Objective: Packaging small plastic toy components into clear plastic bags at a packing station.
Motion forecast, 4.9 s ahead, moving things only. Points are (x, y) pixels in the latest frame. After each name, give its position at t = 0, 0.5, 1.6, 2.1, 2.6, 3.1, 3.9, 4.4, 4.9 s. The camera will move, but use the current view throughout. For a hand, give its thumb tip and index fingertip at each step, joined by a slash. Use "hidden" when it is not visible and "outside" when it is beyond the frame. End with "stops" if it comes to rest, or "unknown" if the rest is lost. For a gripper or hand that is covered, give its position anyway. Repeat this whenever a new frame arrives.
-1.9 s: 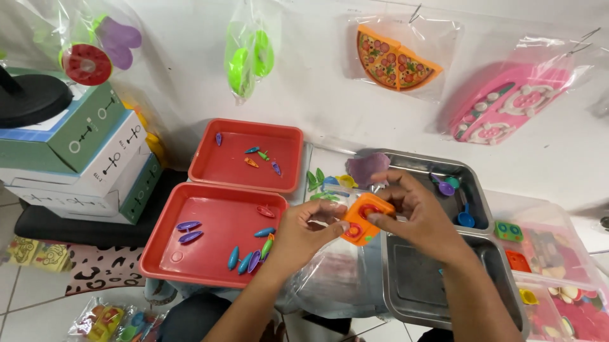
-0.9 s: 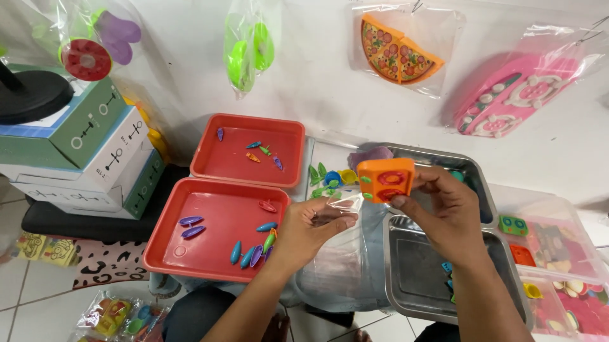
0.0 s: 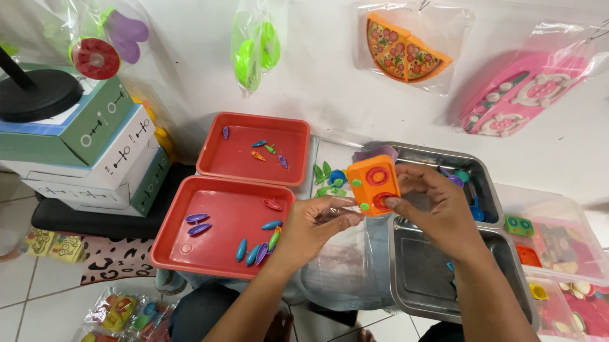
orange toy stove: (373, 185) (367, 187) (364, 215) (362, 221) (368, 204) (376, 205) (370, 205) (371, 211) (365, 211)
clear plastic bag: (344, 242) (344, 242) (355, 243) (354, 243) (357, 229) (363, 226) (359, 222) stops
left hand: (357, 221)/(355, 202) (358, 220)/(355, 203) (356, 219)/(356, 212) (357, 220)/(359, 210) (357, 228)/(360, 209) (361, 234)/(365, 215) (357, 223)/(359, 207) (358, 229)/(356, 214) (354, 220)/(352, 216)
right hand: (384, 204)/(392, 171) (381, 204)/(387, 163) (383, 210)/(371, 195) (363, 222)/(363, 193) (394, 200)/(396, 188) (395, 197)/(397, 189) (390, 195)/(394, 179) (387, 202)/(392, 191) (393, 203)/(393, 194)

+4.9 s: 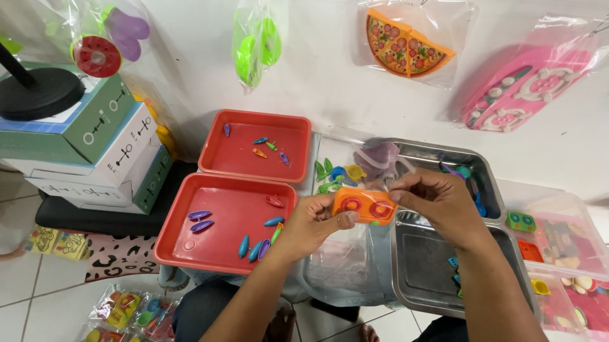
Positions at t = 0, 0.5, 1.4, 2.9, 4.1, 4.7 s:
orange toy stove: (365, 206) (367, 209) (370, 220) (343, 239) (331, 248) (324, 246)
clear plastic bag: (356, 219) (363, 215) (368, 213) (330, 194) (331, 209) (325, 206)
left hand: (355, 216)/(352, 212) (359, 223)/(358, 210) (364, 235)/(367, 212) (330, 182)/(339, 176) (329, 192)/(332, 176) (324, 187)/(327, 175)
right hand: (393, 198)/(393, 189) (389, 197)/(390, 186) (391, 197)/(393, 188) (356, 225)/(351, 222) (364, 196)/(359, 186) (337, 185)/(340, 182)

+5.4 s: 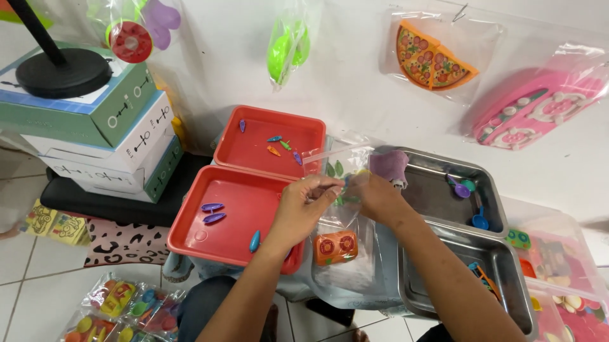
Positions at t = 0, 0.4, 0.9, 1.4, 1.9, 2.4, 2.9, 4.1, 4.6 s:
orange toy stove: (336, 247) (334, 247) (336, 249) (339, 250) (343, 248) (343, 247) (344, 249) hidden (366, 263)
clear plastic bag: (340, 209) (338, 210) (338, 211) (342, 212) (345, 213) (349, 221) (354, 232) (383, 253) (375, 254)
green toy cutlery set: hidden (342, 200) (355, 203) (388, 205) (392, 189) (378, 200) (385, 220) (507, 211) (464, 223)
left hand: (340, 191)/(343, 184) (337, 191)/(339, 184) (336, 190)/(339, 183) (335, 188)/(343, 188) (339, 187)/(348, 182) (353, 203)/(353, 193) (361, 216)/(366, 206) (402, 256)/(411, 237) (393, 244)/(397, 228)
right hand: (349, 208)/(349, 197) (355, 208)/(351, 199) (358, 213)/(364, 201) (409, 210)/(400, 207) (392, 201)/(386, 199) (382, 200)/(385, 187) (388, 217)/(385, 206) (475, 204)/(488, 190) (444, 218)/(455, 202)

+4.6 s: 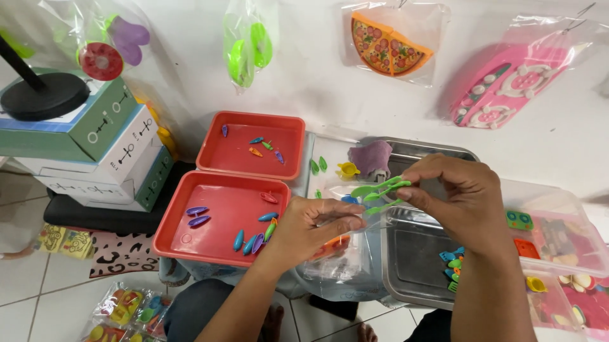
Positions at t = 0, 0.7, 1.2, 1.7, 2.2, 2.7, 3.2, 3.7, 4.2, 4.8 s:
orange toy stove: (332, 247) (331, 248) (332, 255) (346, 236) (350, 245) (345, 249) (346, 241) (346, 238) (346, 237) (352, 225)
clear plastic bag: (341, 237) (340, 238) (340, 226) (352, 216) (356, 211) (361, 190) (362, 189) (360, 191) (361, 186) (368, 184)
green toy cutlery set: (379, 194) (359, 206) (348, 207) (362, 195) (361, 202) (352, 195) (351, 193) (350, 189) (350, 203) (361, 190)
left hand: (356, 226)/(361, 212) (357, 228)/(356, 227) (345, 211)/(350, 203) (354, 226)/(358, 215) (358, 238)/(362, 219) (354, 237)/(360, 219) (353, 240)/(358, 217) (343, 241)/(346, 223) (351, 243)/(353, 220) (348, 245)/(351, 231)
right hand: (402, 198)/(408, 181) (375, 205)/(374, 183) (362, 219)/(370, 153) (377, 196)/(380, 176) (373, 190)/(375, 179) (381, 185)/(382, 170) (370, 195)/(368, 181) (381, 179)/(378, 163) (369, 204)/(366, 191) (367, 196)/(365, 173)

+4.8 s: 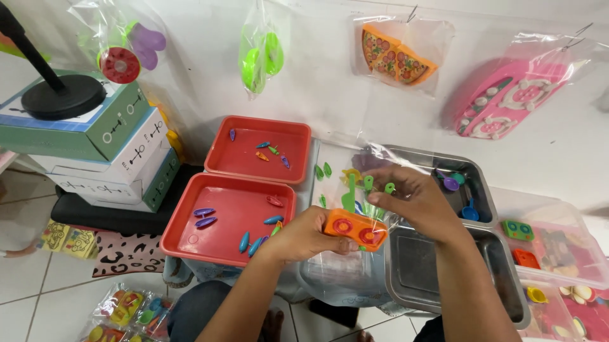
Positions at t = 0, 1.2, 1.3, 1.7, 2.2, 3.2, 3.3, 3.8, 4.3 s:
clear plastic bag: (373, 190) (364, 185) (355, 190) (359, 198) (363, 203) (370, 206) stops
green toy cutlery set: (365, 196) (370, 182) (363, 192) (369, 198) (369, 194) (362, 196) (363, 197) (359, 198) (358, 200)
left hand: (352, 249)/(355, 236) (347, 240)/(353, 232) (344, 242)/(350, 231) (348, 249)/(347, 242) (353, 246)/(354, 234) (349, 242)/(353, 225) stops
right hand: (372, 201)/(370, 179) (377, 198)/(381, 174) (378, 190)/(375, 175) (366, 205)/(370, 191) (372, 202)/(372, 195) (387, 194)/(389, 183) (390, 191)/(392, 178) (383, 196)/(386, 179) (375, 203)/(375, 189)

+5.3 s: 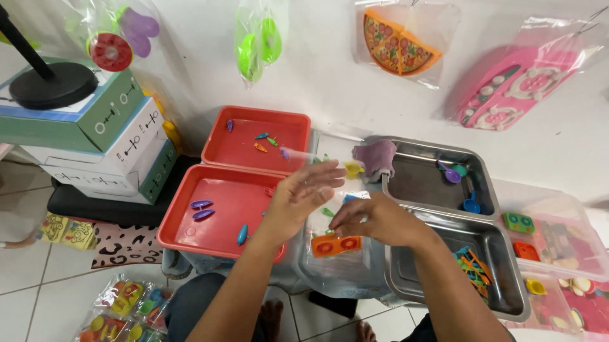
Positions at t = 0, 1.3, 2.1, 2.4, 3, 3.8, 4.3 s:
orange toy stove: (336, 245) (315, 243) (331, 238) (330, 240) (329, 236) (336, 237) (346, 235)
clear plastic bag: (330, 207) (316, 210) (336, 223) (338, 226) (339, 219) (358, 213) (363, 211)
small green toy vegetable: hidden hidden (362, 188) (349, 194) (345, 181) (351, 186) (351, 190)
left hand: (332, 191)/(336, 164) (321, 175)/(329, 169) (352, 204)/(354, 201) (347, 201)/(350, 196) (344, 199)/(347, 184) (353, 210)/(355, 198) (357, 222)/(361, 212)
right hand: (341, 232)/(337, 224) (358, 182)/(359, 174) (374, 186)/(376, 175) (371, 185)/(373, 174) (370, 185)/(371, 174) (374, 176)/(377, 171) (370, 194)/(373, 172)

